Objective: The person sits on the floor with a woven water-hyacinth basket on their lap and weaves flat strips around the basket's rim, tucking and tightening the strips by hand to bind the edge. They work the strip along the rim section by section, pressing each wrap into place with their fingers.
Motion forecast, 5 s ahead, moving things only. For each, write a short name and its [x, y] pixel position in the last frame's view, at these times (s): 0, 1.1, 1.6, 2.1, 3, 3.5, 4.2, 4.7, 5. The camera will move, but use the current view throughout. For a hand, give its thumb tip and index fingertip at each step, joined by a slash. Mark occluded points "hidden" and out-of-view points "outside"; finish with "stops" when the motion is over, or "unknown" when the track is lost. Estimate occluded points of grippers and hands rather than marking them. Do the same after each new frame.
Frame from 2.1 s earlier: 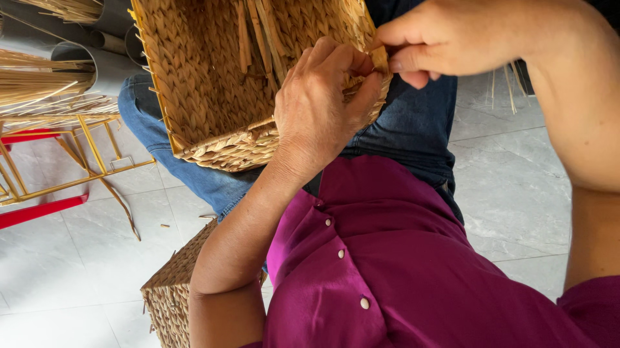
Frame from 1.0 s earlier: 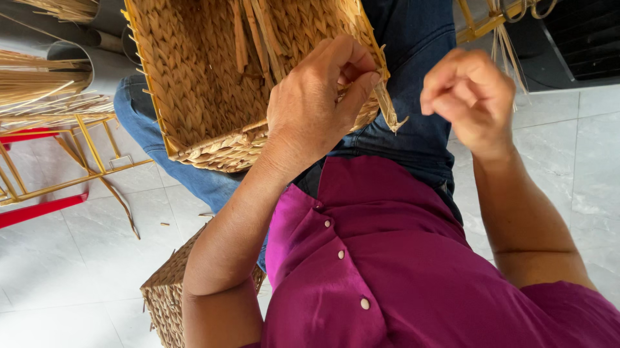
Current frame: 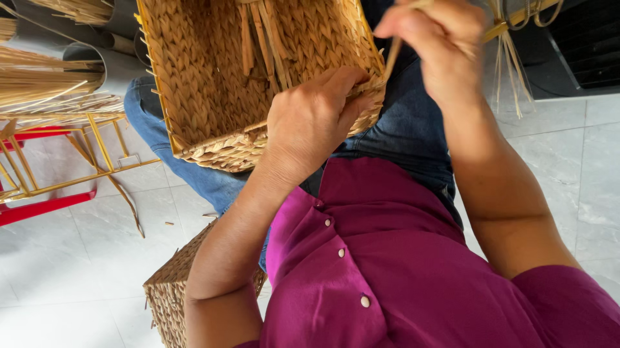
woven basket with yellow rim: [252, 75] [199, 122] [189, 142] [193, 136] [259, 84] [262, 86] stops
metal scissors: [528, 12] [528, 12] [528, 12] [528, 12] outside [434, 97] [412, 66] stops
short water-hyacinth strip: [393, 53] [231, 60] [178, 81] [245, 60] [342, 29] [358, 25] [365, 26] [367, 27] [371, 27]
tied bundle of strips: [260, 34] [167, 60] hidden hidden [245, 34] [252, 39] stops
left hand: [370, 103]/[358, 83] [244, 109]/[230, 89] [181, 90]/[183, 87] [143, 79]/[161, 97] [341, 93]/[320, 69] [348, 82]/[330, 64] [353, 79]/[332, 66] [357, 77]/[337, 65] [359, 77]/[339, 65]
right hand: [404, 21]/[389, 36] [158, 13]/[185, 39] unknown

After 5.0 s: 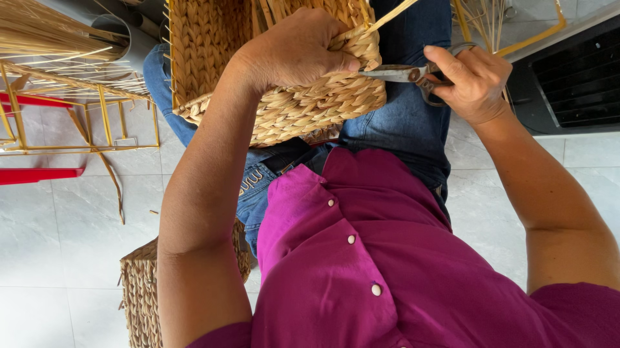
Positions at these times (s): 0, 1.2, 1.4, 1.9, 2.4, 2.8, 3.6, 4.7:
woven basket with yellow rim: [271, 63] [271, 18] [263, 19] [283, 11] outside outside outside outside
metal scissors: [418, 74] outside outside outside outside hidden hidden hidden
short water-hyacinth strip: [389, 16] outside outside [117, 10] outside outside outside [151, 8]
tied bundle of strips: [269, 12] outside outside outside outside outside outside outside
left hand: [371, 66]/[351, 55] [400, 10]/[373, 1] [382, 8]/[370, 1] [139, 71]/[146, 91] outside/[135, 1] [166, 23]/[172, 21] [182, 29]/[172, 19] [166, 28]/[156, 11]
right hand: [401, 65]/[410, 30] outside outside outside outside outside [184, 13]/[165, 0] [179, 24]/[148, 10]

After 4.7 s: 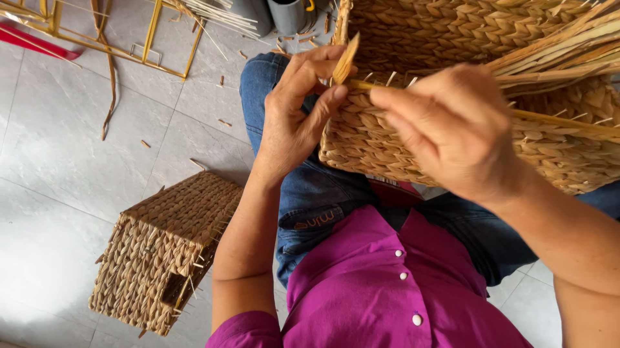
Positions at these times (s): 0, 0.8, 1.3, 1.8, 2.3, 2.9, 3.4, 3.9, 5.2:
woven basket with yellow rim: [475, 97] [456, 96] [457, 100] [455, 103] [457, 105] [459, 91] [463, 93] [465, 90] [464, 101]
short water-hyacinth strip: [345, 60] [346, 63] [348, 73] [344, 78] [341, 80] [356, 104] [339, 119] [363, 47] [349, 87]
left hand: [347, 87]/[348, 65] [353, 90]/[348, 70] [353, 95]/[328, 82] [356, 98]/[340, 96] [350, 98]/[344, 97] [341, 88]/[338, 79] [347, 95]/[348, 73] [357, 68]/[355, 69] [356, 102]/[347, 92]
right hand: [379, 114]/[366, 92] [356, 48]/[350, 43] [366, 66]/[357, 60] [358, 77]/[351, 72] [361, 84]/[353, 87] [374, 107]/[365, 102] [346, 113]/[352, 110] [372, 55]/[360, 50] [359, 84]/[356, 86]

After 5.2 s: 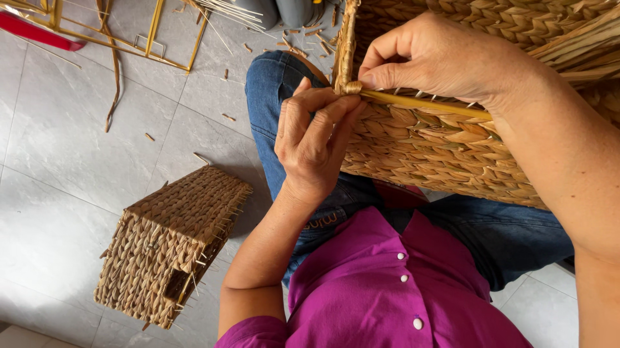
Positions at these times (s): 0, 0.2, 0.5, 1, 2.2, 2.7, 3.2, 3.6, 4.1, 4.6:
woven basket with yellow rim: [475, 106] [474, 106] [475, 106] [482, 102] [462, 111] [464, 104] [493, 91] [516, 79] [516, 79] [498, 79]
short water-hyacinth strip: [353, 88] [352, 91] [342, 114] [360, 90] hidden hidden hidden [382, 89] stops
long water-hyacinth strip: hidden hidden hidden hidden hidden hidden outside [559, 184] [443, 142] [407, 91]
tied bundle of strips: [576, 56] [576, 56] [576, 56] [576, 56] [606, 64] [575, 54] [598, 30] [575, 38] stops
left hand: [359, 105]/[350, 95] [359, 106]/[348, 98] [360, 105]/[351, 105] [355, 109]/[354, 97] [327, 98]/[333, 102] [333, 81]/[338, 79] [348, 73]/[347, 53] [445, 162]/[449, 143] [411, 133]/[402, 98] [368, 68]/[380, 57]
right hand: [364, 85]/[361, 87] [367, 89]/[360, 87] [370, 79]/[369, 72] [373, 100]/[379, 99] outside unknown

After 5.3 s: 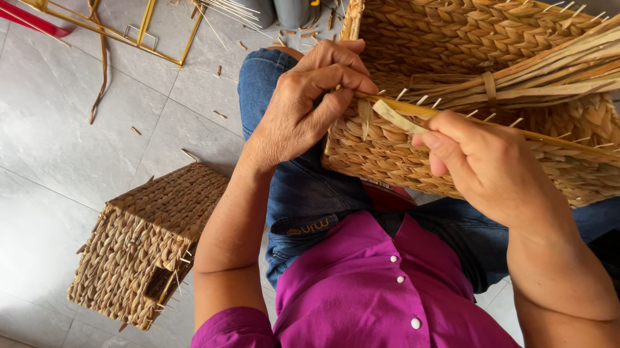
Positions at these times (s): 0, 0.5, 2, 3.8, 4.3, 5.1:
woven basket with yellow rim: [475, 102] [471, 102] [471, 111] [463, 117] [464, 119] [464, 112]
long water-hyacinth strip: [417, 130] [408, 122] [405, 47] [389, 45] [381, 45] [380, 43]
left hand: [347, 91]/[370, 88] [369, 99]/[369, 90] [368, 96]/[366, 87] [369, 87]/[365, 92] [365, 83]/[360, 85] [368, 79]/[359, 86]
right hand: [429, 135]/[424, 138] [410, 133]/[430, 135] [427, 52]/[417, 41] [399, 3]/[391, 20] [381, 40]/[367, 46] [406, 90]/[424, 68]

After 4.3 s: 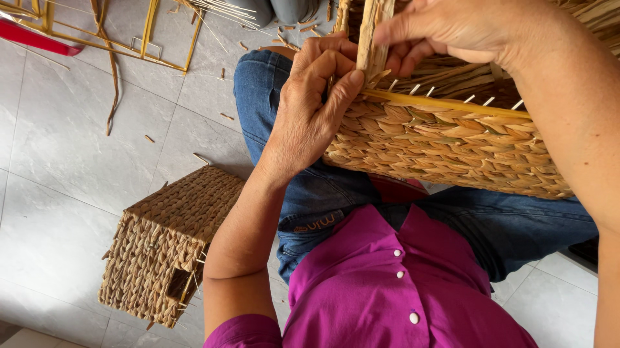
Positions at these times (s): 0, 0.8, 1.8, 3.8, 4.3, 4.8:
woven basket with yellow rim: [470, 102] [469, 93] [482, 94] [476, 96] [478, 96] [473, 102]
long water-hyacinth strip: [374, 34] [371, 32] [401, 254] [392, 36] [383, 41] [382, 37]
left hand: [359, 74]/[355, 77] [361, 70]/[354, 77] [361, 76]/[360, 73] [370, 104]/[362, 87] [370, 104]/[359, 80] [372, 85]/[364, 82]
right hand: [373, 28]/[361, 36] [400, 78]/[417, 54] [343, 201]/[345, 192] unknown

